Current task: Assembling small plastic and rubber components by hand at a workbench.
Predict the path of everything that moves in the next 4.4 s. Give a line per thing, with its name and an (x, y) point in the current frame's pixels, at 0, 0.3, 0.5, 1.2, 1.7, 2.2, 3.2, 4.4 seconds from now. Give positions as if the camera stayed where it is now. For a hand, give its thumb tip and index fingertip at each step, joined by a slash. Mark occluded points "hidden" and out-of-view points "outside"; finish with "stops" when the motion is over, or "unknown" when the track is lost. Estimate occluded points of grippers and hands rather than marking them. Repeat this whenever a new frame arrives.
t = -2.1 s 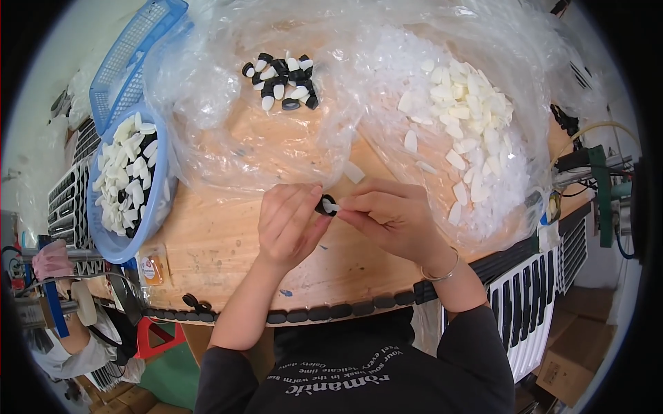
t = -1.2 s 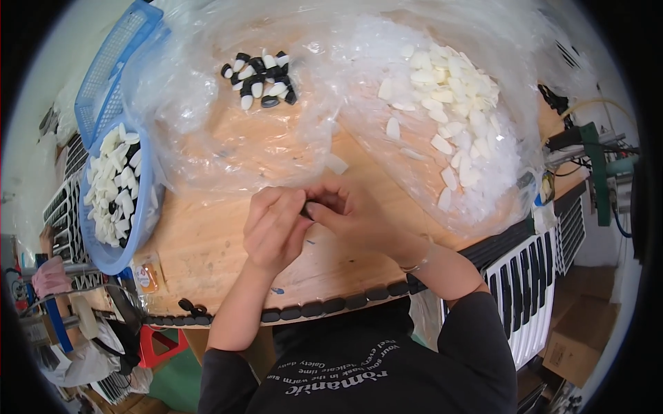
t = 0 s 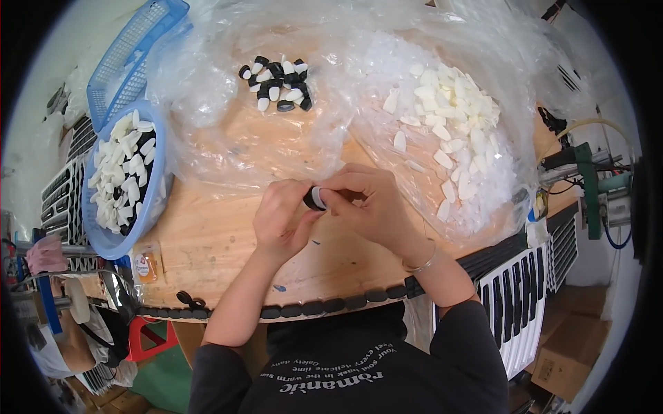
black rubber sleeve with white insert: (315, 198) (317, 204) (324, 211) (315, 193) (293, 247) hidden hidden hidden
black rubber sleeve: (184, 297) (184, 297) (184, 297) (184, 297) (184, 297) (201, 265) (302, 189) (312, 188)
left hand: (316, 207)/(309, 183) (321, 211)/(313, 187) (324, 220)/(320, 193) (298, 211)/(301, 220) (260, 277)/(248, 262) (207, 265)/(199, 262) (306, 202)/(296, 179) (298, 194)/(299, 186)
right hand: (332, 191)/(329, 190) (322, 200)/(324, 198) (325, 207)/(326, 206) (317, 196)/(314, 185) (298, 238)/(295, 232) (407, 122)/(408, 113) (324, 189)/(322, 180) (320, 196)/(335, 171)

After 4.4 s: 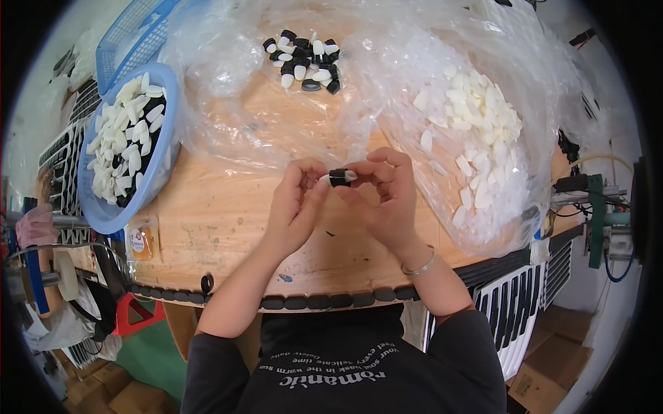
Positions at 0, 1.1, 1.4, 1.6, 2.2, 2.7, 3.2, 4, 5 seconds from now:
black rubber sleeve: (338, 178) (330, 191) (334, 193) (330, 194) (334, 188) (316, 173) (319, 177) (325, 180) (325, 186)
white plastic insert: (345, 177) (326, 190) (330, 192) (326, 194) (326, 188) (310, 173) (315, 176) (318, 179) (321, 184)
left hand: (318, 182)/(321, 173) (321, 195)/(327, 181) (323, 200)/(330, 191) (324, 198)/(330, 186) (323, 194)/(322, 169) (313, 184)/(305, 154) (315, 188)/(316, 162) (319, 193)/(319, 164) (322, 195)/(319, 167)
right hand: (343, 187)/(363, 162) (332, 206)/(338, 195) (335, 205)/(341, 194) (333, 208)/(341, 200) (329, 206)/(336, 196) (435, 130)/(431, 122) (425, 131)/(425, 128) (460, 169)/(462, 163) (440, 137)/(438, 128)

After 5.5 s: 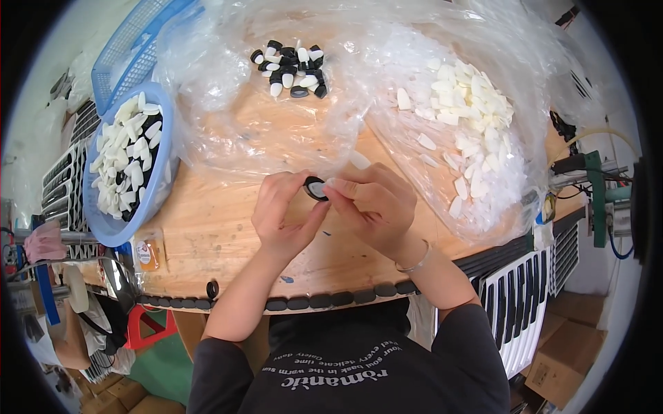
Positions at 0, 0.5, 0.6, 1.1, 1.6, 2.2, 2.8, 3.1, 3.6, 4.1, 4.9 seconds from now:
black rubber sleeve: (316, 188) (313, 190) (317, 192) (317, 197) (304, 179) (309, 178) (322, 186) (323, 192) (329, 189) (344, 170) hidden
white plastic insert: (316, 188) (313, 190) (317, 191) (310, 185) (304, 179) (309, 178) (325, 185) (326, 184) (327, 181) (328, 178) hidden
left hand: (320, 197)/(309, 173) (316, 196)/(302, 171) (316, 197)/(308, 171) (321, 201)/(317, 176) (309, 190)/(297, 161) (311, 190)/(304, 160) (322, 199)/(317, 171) (323, 201)/(317, 174) (327, 202)/(323, 172) (312, 183)/(315, 187) (224, 286)/(206, 265)
right hand: (329, 191)/(338, 186) (326, 193)/(327, 174) (322, 193)/(318, 180) (317, 197)/(309, 191) (413, 134)/(417, 136) (411, 141)/(415, 140) (332, 181)/(335, 180) (327, 184)/(331, 183) (328, 186)/(329, 192) (340, 181)/(336, 176) (396, 59)/(396, 55)

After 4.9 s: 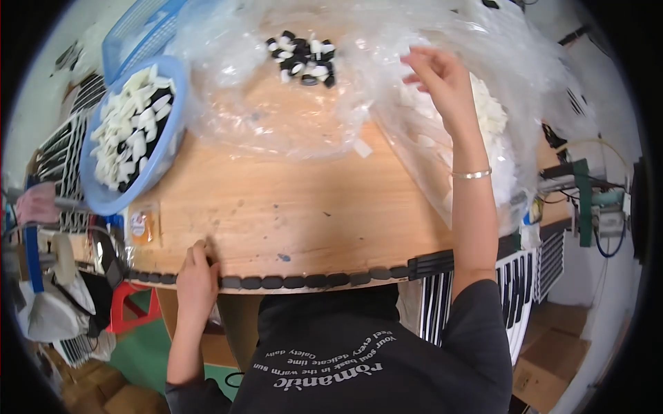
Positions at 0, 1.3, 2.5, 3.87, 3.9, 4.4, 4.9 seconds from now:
black rubber sleeve: (208, 259) (331, 161) (324, 161) (334, 153) (333, 152) (338, 148) (339, 158)
left hand: (219, 262)/(203, 239) (333, 176)/(334, 144) (327, 175)/(328, 145) (319, 163)/(321, 155) (320, 163)/(321, 156) (316, 157)/(317, 155) (320, 163)/(324, 163)
right hand: (411, 58)/(410, 56) (344, 171)/(346, 160) (341, 173)/(336, 163) (337, 163)/(327, 152) (336, 164)/(326, 152) (339, 160)/(358, 132) (340, 172)/(353, 155)

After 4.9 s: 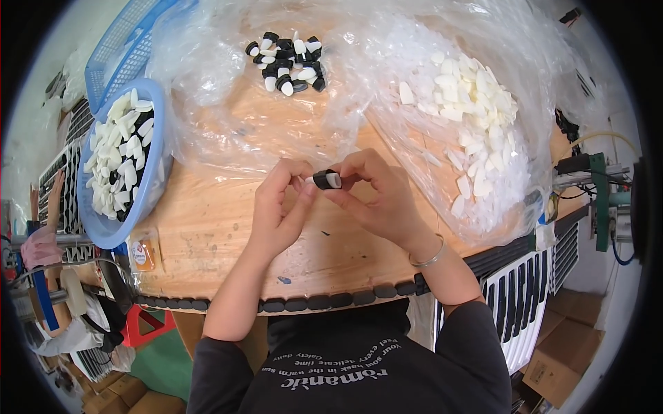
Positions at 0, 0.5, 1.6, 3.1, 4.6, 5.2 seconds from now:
white plastic insert: (331, 180) (326, 184) (323, 189) (315, 180) hidden (317, 185)
left hand: (308, 183)/(312, 182) (312, 188)/(316, 179) (310, 194)/(314, 185) (317, 195)/(312, 162) (325, 200)/(324, 173) (320, 196)/(312, 167)
right hand: (329, 192)/(341, 174) (327, 195)/(332, 180) (328, 202)/(330, 188) (463, 159)/(460, 158) (334, 188)/(337, 187) (330, 189)/(331, 178)

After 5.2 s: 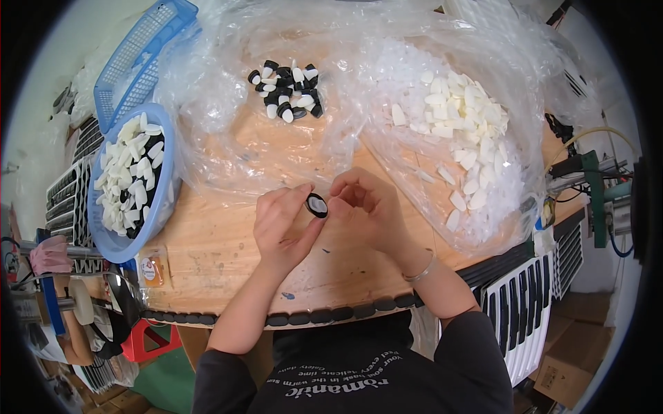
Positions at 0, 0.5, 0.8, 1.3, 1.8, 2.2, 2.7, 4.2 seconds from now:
black rubber sleeve: (317, 205) (319, 208) (320, 212) (318, 205) (322, 202) (302, 193) (317, 201) (341, 191)
white plastic insert: (317, 205) (319, 207) (320, 210) (313, 204) (306, 198) (301, 193) (316, 201) (320, 195)
left hand: (320, 215)/(311, 188) (322, 217)/(316, 188) (319, 217)/(317, 190) (316, 213)/(315, 188) (319, 210)/(317, 184) (303, 204)/(291, 175) (318, 212)/(310, 185) (303, 197)/(306, 201)
right hand: (329, 208)/(330, 198) (321, 213)/(313, 197) (318, 213)/(311, 200) (316, 205)/(312, 198) (322, 196)/(317, 191) (402, 125)/(401, 122) (358, 177)/(358, 176) (339, 192)/(337, 184)

